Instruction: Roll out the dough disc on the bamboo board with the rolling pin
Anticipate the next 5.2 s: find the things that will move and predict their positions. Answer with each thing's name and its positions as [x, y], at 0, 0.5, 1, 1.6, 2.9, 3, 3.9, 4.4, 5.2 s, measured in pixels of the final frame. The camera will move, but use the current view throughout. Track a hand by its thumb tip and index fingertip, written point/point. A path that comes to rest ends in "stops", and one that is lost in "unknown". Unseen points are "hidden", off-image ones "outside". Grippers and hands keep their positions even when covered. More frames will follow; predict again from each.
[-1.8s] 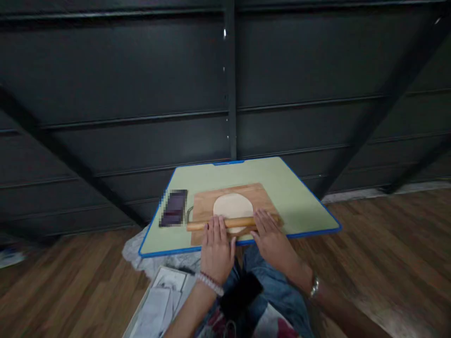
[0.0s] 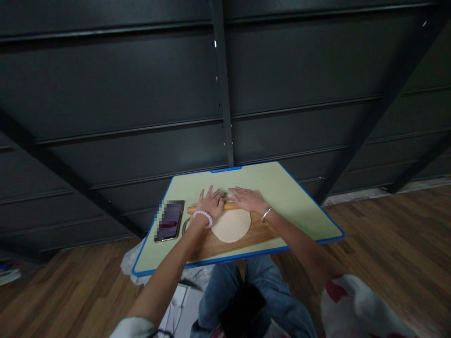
wooden rolling pin: [224, 207] [224, 217] [228, 233] [215, 226] [222, 230] [225, 233] [217, 211] [213, 208] [225, 225]
left hand: [222, 200]/[223, 193] [225, 217]/[218, 207] [238, 255]/[227, 233] [217, 239]/[204, 224] [229, 255]/[226, 235] [233, 258]/[229, 236] [206, 209]/[203, 204] [199, 199]/[196, 199] [220, 231]/[216, 216]
right hand: [230, 197]/[229, 191] [230, 218]/[224, 213] [233, 222]/[223, 221] [202, 219]/[199, 217] [219, 225]/[213, 218] [225, 230]/[218, 221] [206, 205]/[201, 201] [204, 193]/[207, 193] [224, 230]/[220, 219]

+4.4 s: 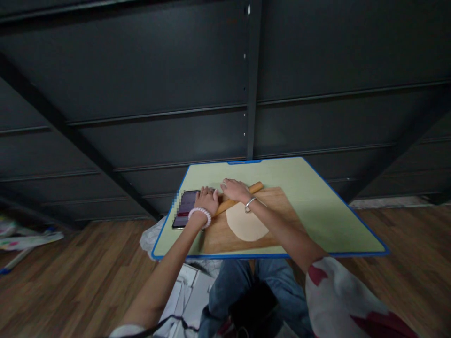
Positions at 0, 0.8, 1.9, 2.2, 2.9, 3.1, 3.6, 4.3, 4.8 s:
wooden rolling pin: [229, 202] [244, 222] [244, 213] [244, 204] [245, 207] [248, 212] [245, 227] [248, 224] [255, 219]
left hand: [216, 191]/[213, 191] [238, 227]/[234, 211] [244, 209]/[237, 195] [246, 192]/[240, 189] [244, 203]/[244, 195] [247, 216]/[246, 201] [243, 248]/[242, 220] [253, 233]/[259, 217] [264, 223]/[269, 213]
right hand: [221, 185]/[224, 185] [243, 227]/[239, 215] [254, 212]/[253, 200] [254, 191]/[253, 185] [261, 198]/[260, 196] [260, 215]/[264, 203] [269, 250]/[257, 230] [269, 273]/[257, 245] [272, 266]/[264, 242]

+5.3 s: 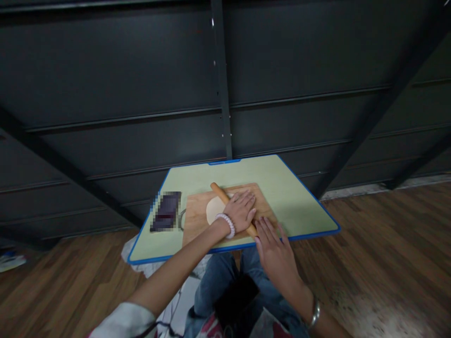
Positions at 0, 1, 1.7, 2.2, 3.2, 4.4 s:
wooden rolling pin: [237, 211] [243, 202] [235, 214] [229, 226] [219, 221] [215, 219]
left hand: [255, 210]/[255, 199] [267, 189]/[261, 189] [255, 217]/[252, 201] [245, 232]/[242, 212] [229, 219]/[220, 205] [213, 212]/[209, 202]
right hand: [256, 238]/[254, 223] [273, 211]/[271, 204] [272, 248]/[259, 227] [269, 240]/[255, 223] [229, 201]/[225, 190] [227, 206]/[220, 197]

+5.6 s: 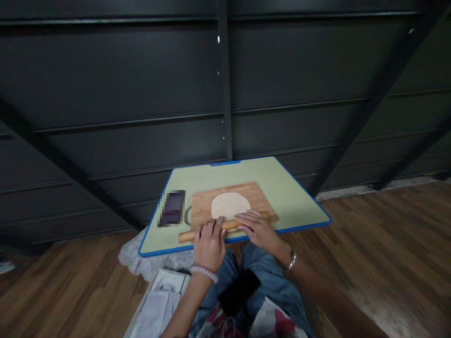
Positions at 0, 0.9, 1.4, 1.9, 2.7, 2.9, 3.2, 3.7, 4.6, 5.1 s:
wooden rolling pin: [225, 226] [218, 206] [216, 198] [217, 193] [218, 199] [219, 202] [220, 207] [221, 213] [222, 207] [220, 204]
left hand: [222, 230]/[222, 219] [220, 193]/[218, 193] [219, 185]/[217, 191] [218, 179]/[214, 185] [218, 192]/[218, 191] [220, 195]/[218, 193] [224, 211]/[219, 198] [210, 212]/[204, 201] [215, 203]/[213, 194] [218, 194]/[218, 190]
right hand: [240, 227]/[232, 219] [225, 191]/[223, 186] [222, 182]/[225, 186] [223, 175]/[225, 179] [222, 190]/[224, 191] [224, 193]/[224, 192] [225, 205]/[224, 203] [233, 215]/[222, 208] [229, 215]/[226, 200] [227, 205]/[229, 192]

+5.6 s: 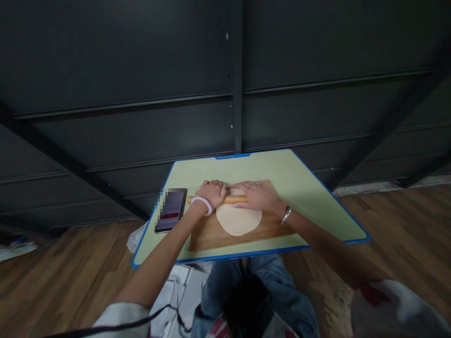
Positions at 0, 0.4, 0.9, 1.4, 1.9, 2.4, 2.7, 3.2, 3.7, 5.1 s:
wooden rolling pin: [229, 199] [228, 194] [228, 192] [228, 191] [230, 191] [230, 190] [229, 191] [233, 199] [232, 216] [220, 208]
left hand: [226, 186]/[222, 190] [226, 179]/[220, 186] [227, 176]/[221, 183] [233, 181]/[229, 185] [238, 190]/[236, 182] [240, 192]/[234, 186] [239, 188]/[236, 180] [243, 204]/[236, 189] [245, 227]/[238, 208] [219, 233]/[214, 214]
right hand: [235, 205]/[235, 187] [236, 198]/[236, 187] [237, 192]/[242, 189] [235, 184]/[245, 185] [235, 175]/[242, 179] [239, 172]/[244, 177] [243, 177]/[242, 178] [248, 192]/[246, 184] [254, 209]/[247, 196] [210, 177]/[208, 177]

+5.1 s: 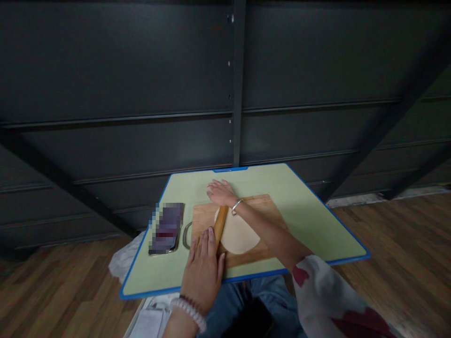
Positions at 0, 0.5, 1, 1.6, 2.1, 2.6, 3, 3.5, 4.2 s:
wooden rolling pin: [219, 223] [221, 223] [226, 223] [229, 225] [230, 228] [233, 233] [234, 242] [234, 242] [236, 252]
left hand: [220, 252]/[215, 231] [221, 254]/[219, 233] [224, 251]/[219, 230] [226, 249]/[223, 227] [218, 239]/[224, 226] [225, 237]/[224, 234] [228, 250]/[228, 246] [230, 246]/[228, 243] [233, 257]/[229, 249]
right hand: [208, 191]/[207, 190] [206, 195]/[208, 192] [227, 194]/[222, 193] [242, 199]/[238, 194] [260, 214]/[251, 208] [265, 224]/[260, 222] [271, 236]/[269, 234] [270, 242]/[264, 234] [274, 255]/[268, 242]

